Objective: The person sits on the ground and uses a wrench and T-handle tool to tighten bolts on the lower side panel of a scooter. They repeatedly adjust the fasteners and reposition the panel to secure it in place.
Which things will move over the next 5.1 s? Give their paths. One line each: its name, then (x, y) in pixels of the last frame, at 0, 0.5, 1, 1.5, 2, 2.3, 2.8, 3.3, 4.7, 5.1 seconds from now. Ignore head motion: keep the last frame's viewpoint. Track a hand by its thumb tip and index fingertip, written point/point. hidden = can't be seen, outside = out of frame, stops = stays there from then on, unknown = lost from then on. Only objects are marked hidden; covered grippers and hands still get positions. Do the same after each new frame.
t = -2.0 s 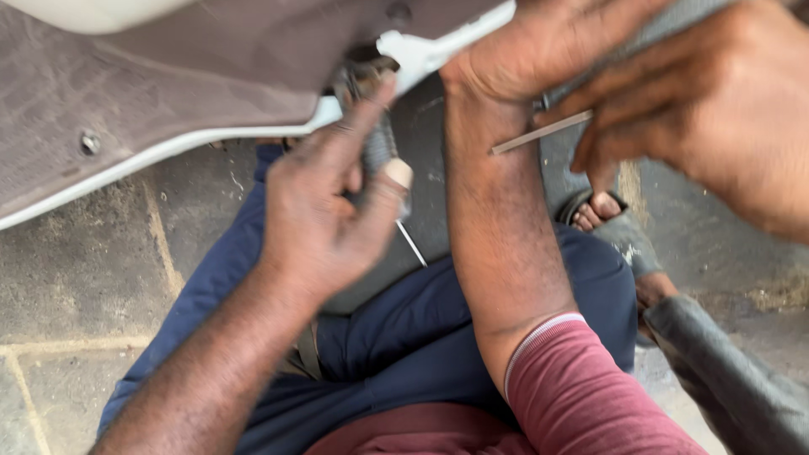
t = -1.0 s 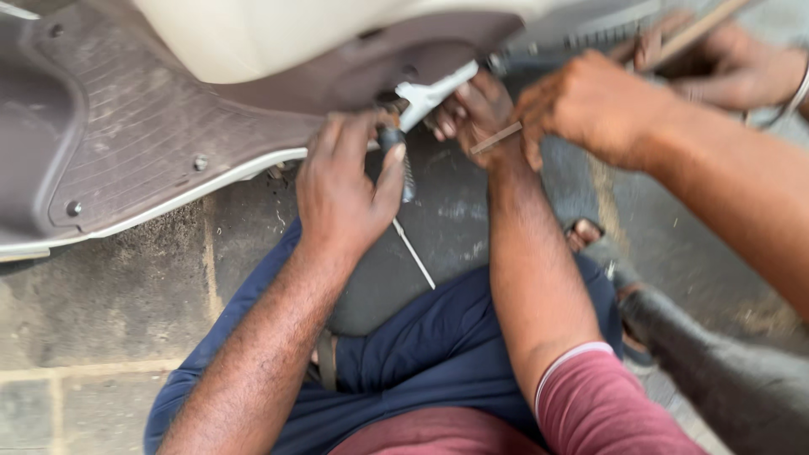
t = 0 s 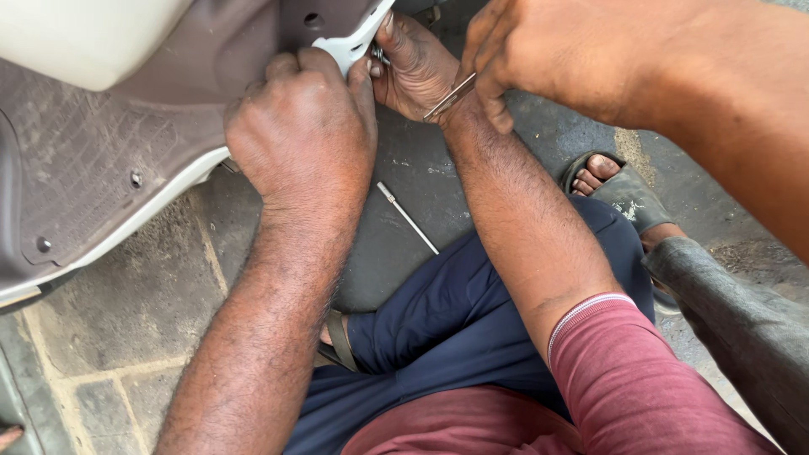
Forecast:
chrome tubular side guard rail: (453, 95) (453, 95) (453, 95) (437, 68) (400, 60) (414, 53) (453, 24) (450, 34) outside outside
small silver bolt with washer: (378, 53) (381, 54) (384, 57) (404, 53) (409, 89) (411, 107) (430, 81) (405, 96) (402, 90) (396, 79)
left hand: (364, 69)/(315, 78) (343, 89)/(293, 56) (466, 152)/(421, 124) (411, 103)/(389, 100) (376, 89)/(360, 88) (383, 92)/(367, 89) (382, 96)/(371, 84) (383, 98)/(376, 91) (411, 105)/(385, 87) (408, 96)/(385, 82)
right hand: (389, 22)/(349, 30) (393, 24)/(353, 43) (394, 34)/(373, 59) (398, 28)/(395, 28) (408, 96)/(395, 95) (421, 79)/(412, 73) (427, 97)/(435, 71) (410, 110)/(418, 89) (425, 81)/(411, 67) outside

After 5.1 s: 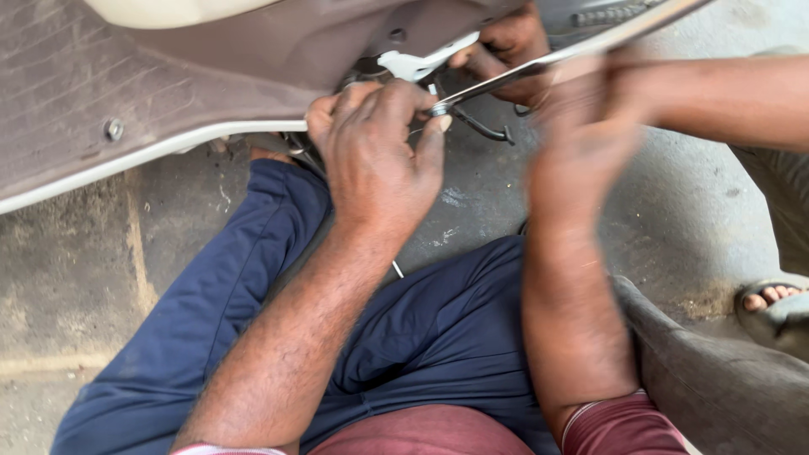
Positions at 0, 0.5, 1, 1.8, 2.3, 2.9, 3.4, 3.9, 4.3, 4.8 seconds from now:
chrome tubular side guard rail: (582, 49) (538, 57) (508, 53) outside outside outside outside (631, 6) outside (641, 7)
small silver bolt with washer: (437, 105) (435, 95) (422, 86) (428, 76) (430, 78) (430, 78) (435, 77) stops
left hand: (441, 122)/(429, 104) (432, 108)/(417, 100) (425, 104)/(407, 93) (438, 86)/(273, 11) (451, 74)/(295, 0) (450, 74)/outside (439, 93)/outside (449, 88)/outside (441, 73)/outside (458, 67)/outside
right hand: (559, 69)/(559, 66) outside/(619, 17) outside outside/(495, 20) (494, 47)/(488, 55) (512, 32)/(490, 56) (494, 34)/(473, 62) (511, 19)/(488, 48) outside/(528, 32) (566, 26)/(531, 27)

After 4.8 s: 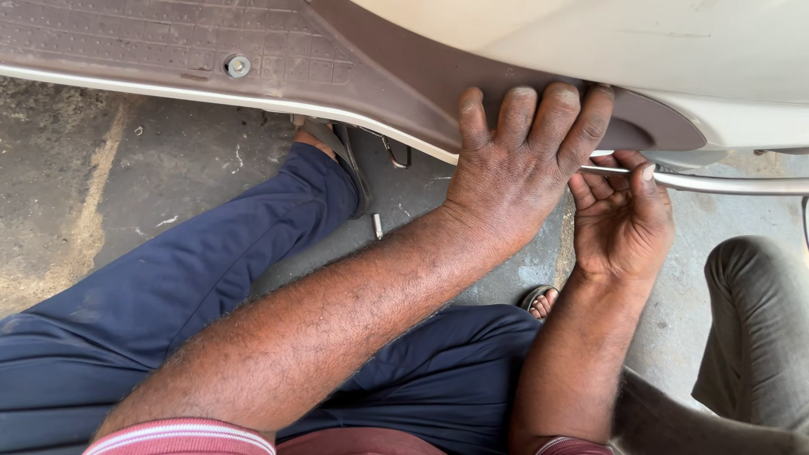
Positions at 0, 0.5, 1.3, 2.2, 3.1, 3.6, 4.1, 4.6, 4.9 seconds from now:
chrome tubular side guard rail: (714, 185) (728, 182) (659, 189) (696, 171) (754, 178) (721, 177) (721, 175) (714, 176) (677, 172)
left hand: (561, 160)/(602, 92) (550, 151)/(591, 82) (554, 159)/(583, 94) (531, 171)/(570, 83) (539, 158)/(587, 80) (534, 166)/(586, 80) (546, 173)/(583, 82) (546, 160)/(578, 82) (547, 159)/(579, 79)
right hand: (653, 170)/(622, 156) (731, 180)/(678, 117) (676, 194)/(680, 124) (683, 203)/(670, 142) (646, 164)/(607, 149) (613, 162)/(619, 138) (593, 158)/(611, 146) (587, 157)/(611, 150) (585, 153)/(607, 145)

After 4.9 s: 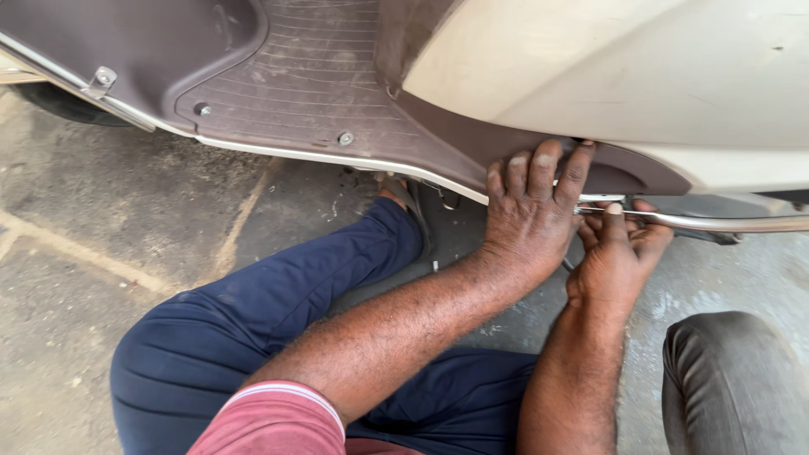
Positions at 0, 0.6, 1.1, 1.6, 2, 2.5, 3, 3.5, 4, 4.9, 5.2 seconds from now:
chrome tubular side guard rail: (708, 224) (690, 221) (755, 220) (752, 223) (780, 220) (741, 221) (741, 221) (741, 220) (802, 217) (801, 217) (786, 218)
left hand: (572, 207)/(581, 141) (574, 203)/(569, 139) (561, 202)/(575, 141) (569, 205)/(581, 146) (574, 216)/(583, 195) (563, 212)/(560, 205) (563, 204)/(560, 200) (563, 207)/(561, 202) (561, 213)/(564, 209) (562, 211)/(568, 201) (539, 213)/(546, 203)
right hand: (616, 207)/(639, 201) (616, 205)/(639, 200) (611, 208)/(638, 198) (611, 208)/(640, 199) (600, 217)/(634, 199) (596, 207)/(632, 198) (596, 209)/(634, 196) (593, 209)/(634, 196) (590, 210)/(628, 193) (588, 209)/(612, 196) (585, 211)/(606, 197)

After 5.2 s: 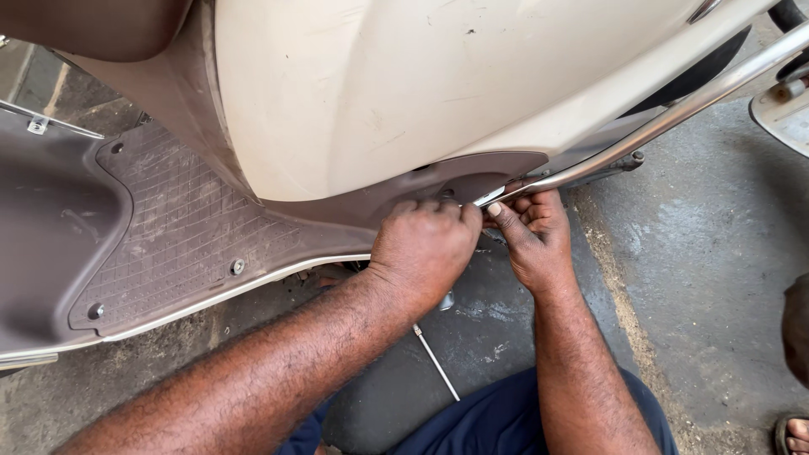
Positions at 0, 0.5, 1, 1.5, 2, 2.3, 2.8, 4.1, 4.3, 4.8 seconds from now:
chrome tubular side guard rail: (664, 121) (641, 138) (653, 104) (633, 122) (619, 135) (615, 137) (592, 149) (647, 129) (641, 132) (640, 137)
left hand: (453, 234)/(452, 222) (458, 226)/(454, 231) (466, 231)/(444, 223) (450, 233)/(465, 213) (450, 241)/(461, 222) (449, 239)/(465, 215) (448, 241)/(458, 224) (472, 227)/(447, 203) (472, 226)/(448, 204) (482, 223)/(450, 208)
right hand: (497, 206)/(507, 184) (496, 205)/(512, 185) (484, 204)/(495, 183) (483, 205)/(496, 183) (485, 205)/(498, 183) (484, 206)/(498, 181) (484, 204)/(498, 181) (500, 188)/(506, 180) (502, 186)/(506, 183) (511, 190)/(521, 175)

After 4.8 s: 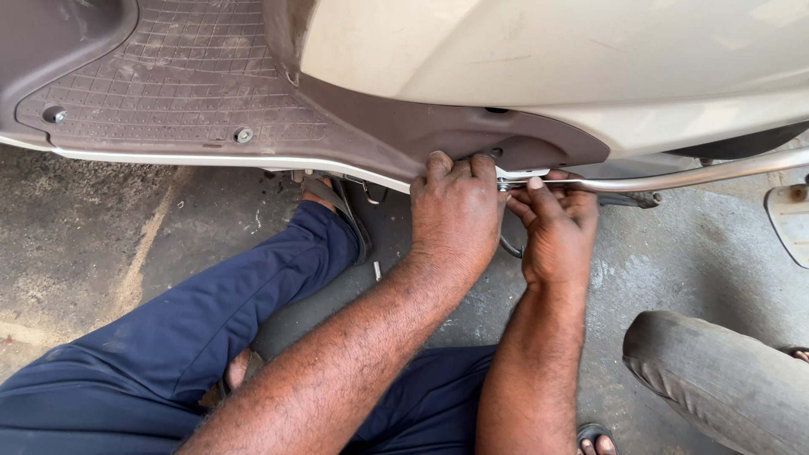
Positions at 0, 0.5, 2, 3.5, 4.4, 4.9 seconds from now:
chrome tubular side guard rail: (676, 179) (668, 183) (709, 154) (597, 194) hidden hidden
small silver bolt with washer: (502, 185) (504, 186) (486, 181) (483, 209) hidden hidden
left hand: (503, 198)/(481, 170) (504, 198)/(485, 181) (485, 195)/(469, 166) (480, 225)/(472, 209) (468, 229)/(466, 219) (478, 235)/(470, 225)
right hand: (538, 180)/(552, 171) (545, 183)/(563, 168) (550, 188)/(520, 172) (523, 213)/(484, 188) (477, 162)/(479, 158) (473, 169)/(477, 165)

